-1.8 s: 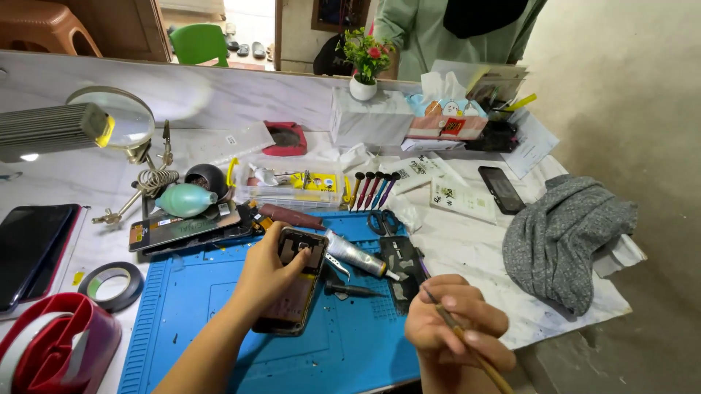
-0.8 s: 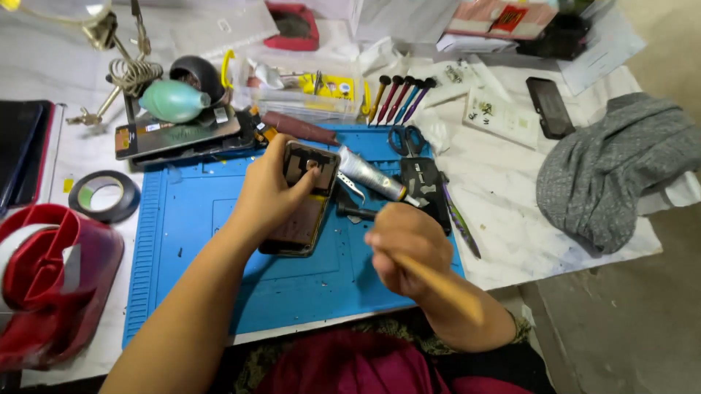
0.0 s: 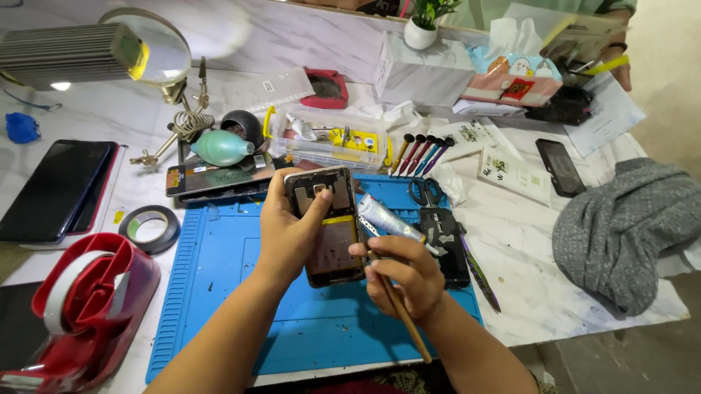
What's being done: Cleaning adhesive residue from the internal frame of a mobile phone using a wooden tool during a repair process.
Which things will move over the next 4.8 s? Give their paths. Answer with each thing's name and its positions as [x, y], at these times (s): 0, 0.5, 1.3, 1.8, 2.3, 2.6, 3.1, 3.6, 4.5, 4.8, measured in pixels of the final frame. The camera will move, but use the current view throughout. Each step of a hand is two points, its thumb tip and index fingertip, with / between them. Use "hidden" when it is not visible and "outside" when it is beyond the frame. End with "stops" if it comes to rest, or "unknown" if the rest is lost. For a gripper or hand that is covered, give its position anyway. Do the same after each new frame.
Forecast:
gold-handled scraping knife: [394, 301] [382, 276] [379, 274] [386, 260] [402, 275] [396, 271] [383, 273] [402, 271] [395, 260] [397, 259]
right hand: [368, 269]/[370, 266] [361, 236]/[361, 241] [350, 237]/[353, 240] [355, 229]/[358, 232] [360, 240]/[363, 244] [353, 239]/[359, 236] [346, 239]/[352, 237] [361, 242]/[362, 238] [366, 229]/[365, 231] [364, 231]/[363, 232]

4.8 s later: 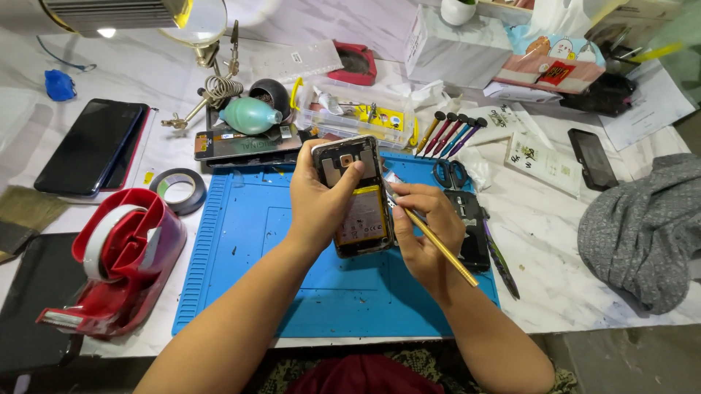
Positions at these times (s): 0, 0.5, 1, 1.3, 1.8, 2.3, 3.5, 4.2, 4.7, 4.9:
opened smartphone with yellow-edged battery: [355, 197] [355, 195] [356, 197] [355, 198] [364, 210] [365, 209] [369, 220] [368, 215] stops
gold-handled scraping knife: [430, 234] [431, 237] [428, 236] [429, 237] [435, 220] [446, 241] [423, 245] [435, 250] [428, 240] [428, 240]
left hand: [361, 164]/[341, 149] [357, 159]/[336, 148] [357, 160]/[336, 149] [353, 159]/[331, 150] [365, 166]/[347, 162] [369, 173]/[350, 159] [378, 179]/[381, 172] [362, 178]/[357, 171] [375, 182]/[353, 147] [377, 175]/[351, 143]
right hand: [398, 203]/[397, 204] [395, 204]/[396, 207] [394, 204]/[396, 205] [390, 203]/[394, 204] [397, 197]/[402, 193] [417, 202]/[419, 202] [389, 210]/[396, 207] [403, 216]/[405, 212] [407, 201]/[407, 201] [405, 204]/[406, 206]

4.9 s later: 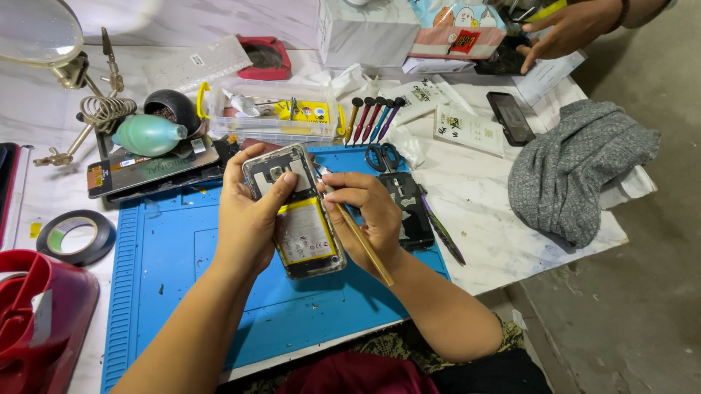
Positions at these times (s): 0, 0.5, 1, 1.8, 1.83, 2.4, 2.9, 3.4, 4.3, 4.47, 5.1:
opened smartphone with yellow-edged battery: [296, 211] [293, 213] [293, 213] [303, 219] [305, 225] [308, 223] [310, 227] stops
gold-handled scraping knife: [356, 231] [361, 235] [361, 236] [374, 231] [374, 234] [379, 231] [383, 224] [390, 218] [387, 225] [391, 219] [387, 214]
left hand: [295, 173]/[263, 144] [305, 168]/[296, 173] [308, 173]/[300, 181] [305, 173]/[307, 183] [304, 176]/[308, 182] [311, 177]/[312, 181] [316, 181]/[312, 182] [323, 187]/[320, 189] [318, 189]/[310, 192] [320, 187]/[311, 193] [319, 184]/[316, 190]
right hand: [326, 199]/[327, 201] [322, 204]/[323, 201] [321, 205]/[321, 201] [330, 201]/[338, 198] [331, 203]/[338, 199] [334, 195]/[341, 197] [341, 192]/[346, 194] [343, 190]/[350, 192] [345, 191]/[350, 195] [343, 188]/[351, 193] [338, 189]/[346, 191]

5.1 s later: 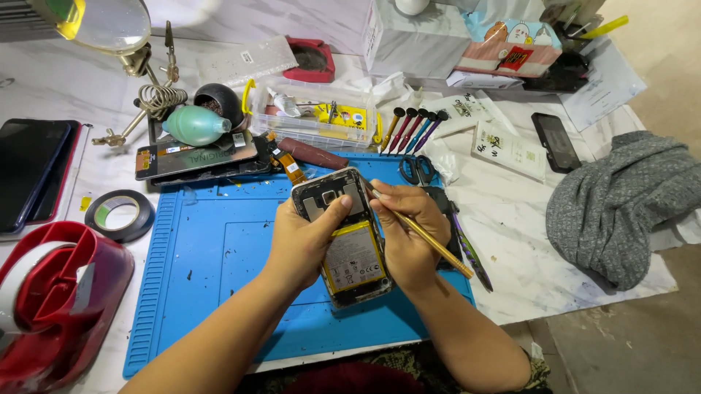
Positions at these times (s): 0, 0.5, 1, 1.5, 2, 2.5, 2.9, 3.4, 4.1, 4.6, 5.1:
gold-handled scraping knife: [422, 232] [426, 238] [423, 241] [439, 218] [425, 232] [418, 239] [428, 225] [429, 227] [434, 224] [435, 201] [439, 215]
left hand: [354, 193]/[351, 199] [353, 193]/[347, 199] [356, 196]/[348, 203] [357, 209]/[348, 211] [350, 199]/[341, 203] stops
right hand: [374, 200]/[381, 204] [377, 203]/[384, 207] [375, 202]/[381, 205] [402, 188]/[406, 190] [381, 199]/[388, 205] [372, 198]/[379, 206] [377, 196]/[384, 197] [384, 198]/[391, 203] [382, 198]/[390, 198] [383, 190]/[390, 191] [389, 192]/[393, 196]

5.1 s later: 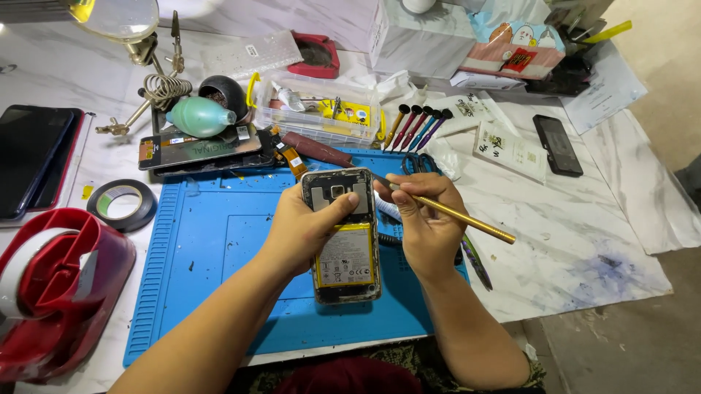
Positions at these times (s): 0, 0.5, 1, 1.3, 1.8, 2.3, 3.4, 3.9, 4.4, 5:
gold-handled scraping knife: [447, 210] [447, 223] [450, 198] [451, 204] [451, 207] [453, 210] [439, 188] [449, 207] [438, 224] [439, 203]

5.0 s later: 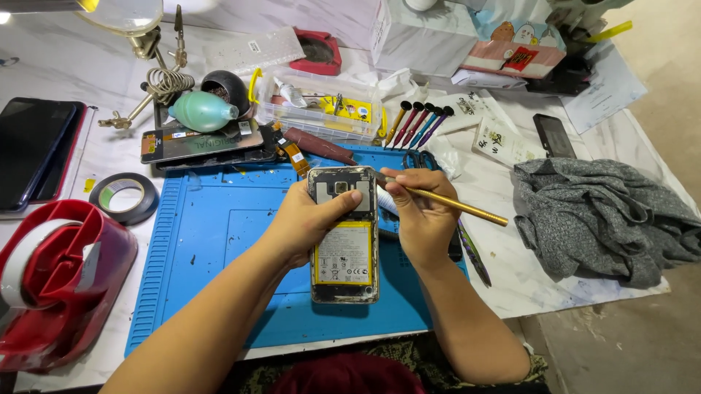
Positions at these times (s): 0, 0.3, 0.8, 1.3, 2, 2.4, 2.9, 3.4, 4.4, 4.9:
gold-handled scraping knife: [442, 199] [444, 186] [452, 192] [451, 199] [443, 198] [442, 204] [440, 188] [459, 184] [462, 187] [466, 190]
left hand: [365, 189]/[355, 196] [365, 193]/[353, 197] [358, 190]/[347, 194] [362, 191]/[352, 195] [365, 192]/[354, 196] [364, 191]/[356, 196] [358, 197]/[351, 197] [363, 204]/[355, 204] stops
right hand: [389, 181]/[397, 183] [396, 179]/[402, 178] [401, 177]/[408, 179] [400, 179]/[405, 183] [394, 181]/[401, 182] [395, 182]/[402, 185] [398, 179]/[404, 180] [414, 176]/[422, 176] [411, 180]/[420, 182] [413, 182]/[422, 186]

